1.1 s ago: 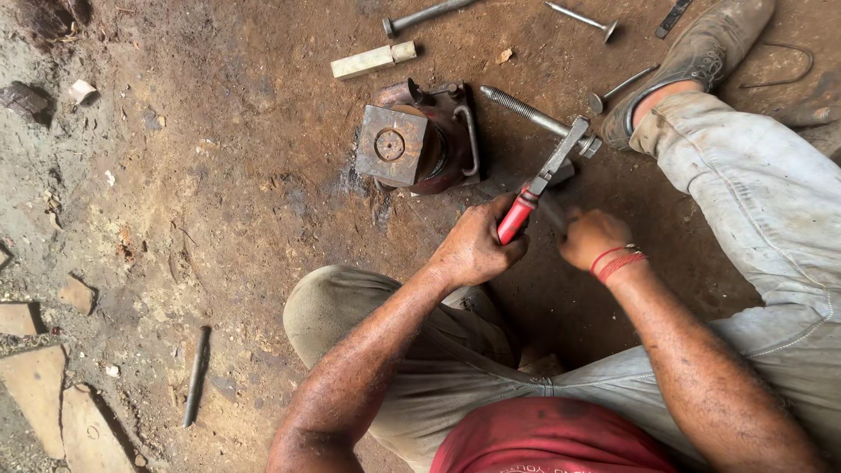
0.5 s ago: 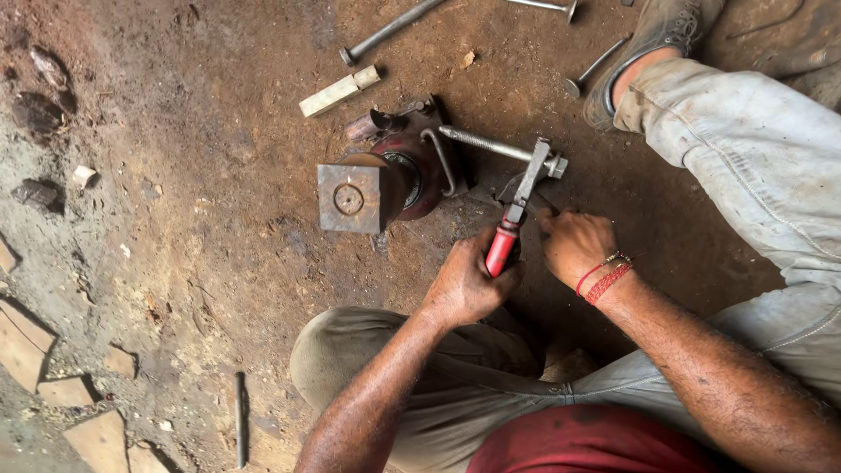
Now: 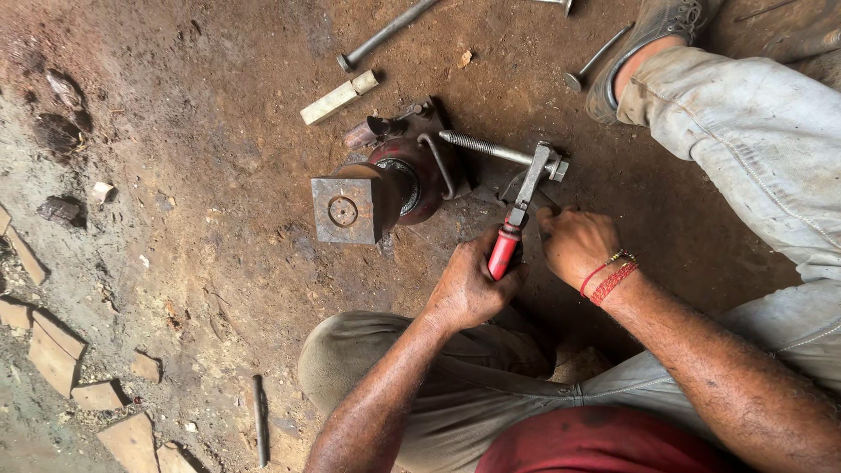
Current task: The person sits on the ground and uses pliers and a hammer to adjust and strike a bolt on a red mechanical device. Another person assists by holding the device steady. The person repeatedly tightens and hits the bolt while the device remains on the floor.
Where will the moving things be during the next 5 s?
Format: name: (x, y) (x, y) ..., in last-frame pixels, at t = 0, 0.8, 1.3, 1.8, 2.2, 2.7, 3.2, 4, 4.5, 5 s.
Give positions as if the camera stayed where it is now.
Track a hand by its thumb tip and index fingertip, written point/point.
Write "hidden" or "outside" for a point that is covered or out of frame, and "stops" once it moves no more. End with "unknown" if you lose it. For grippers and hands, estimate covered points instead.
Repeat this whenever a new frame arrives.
red-handled pliers: (518, 215) (516, 204) (514, 204) (509, 205) (516, 204) (510, 204) (480, 187) stops
hammer: (545, 205) (544, 197) (544, 196) (538, 194) (551, 225) (552, 230) stops
pointed threaded hex bolt: (503, 154) (503, 141) (504, 142) (500, 150) (514, 148) (536, 158) (529, 119) stops
long steel rod with head: (388, 32) (388, 32) (388, 32) (388, 32) (388, 32) (388, 32) (402, 50) (330, 56) (436, 88) (414, 105)
left hand: (524, 273)/(511, 252) (525, 261)/(509, 241) (519, 258)/(504, 243) (517, 246)/(495, 246) (525, 240)/(495, 229) (537, 236)/(512, 206) (486, 253)/(495, 209) (353, 31)/(366, 36) (464, 117)/(447, 105) (451, 126)/(438, 139)
right hand: (553, 228)/(549, 227) (553, 228)/(553, 217) (562, 230)/(553, 217) (554, 231)/(549, 221) (570, 270)/(567, 260) (424, 50)/(425, 35) (420, 36)/(413, 16) (402, 121)/(400, 100) (521, 102)/(527, 98) (541, 251)/(561, 226)

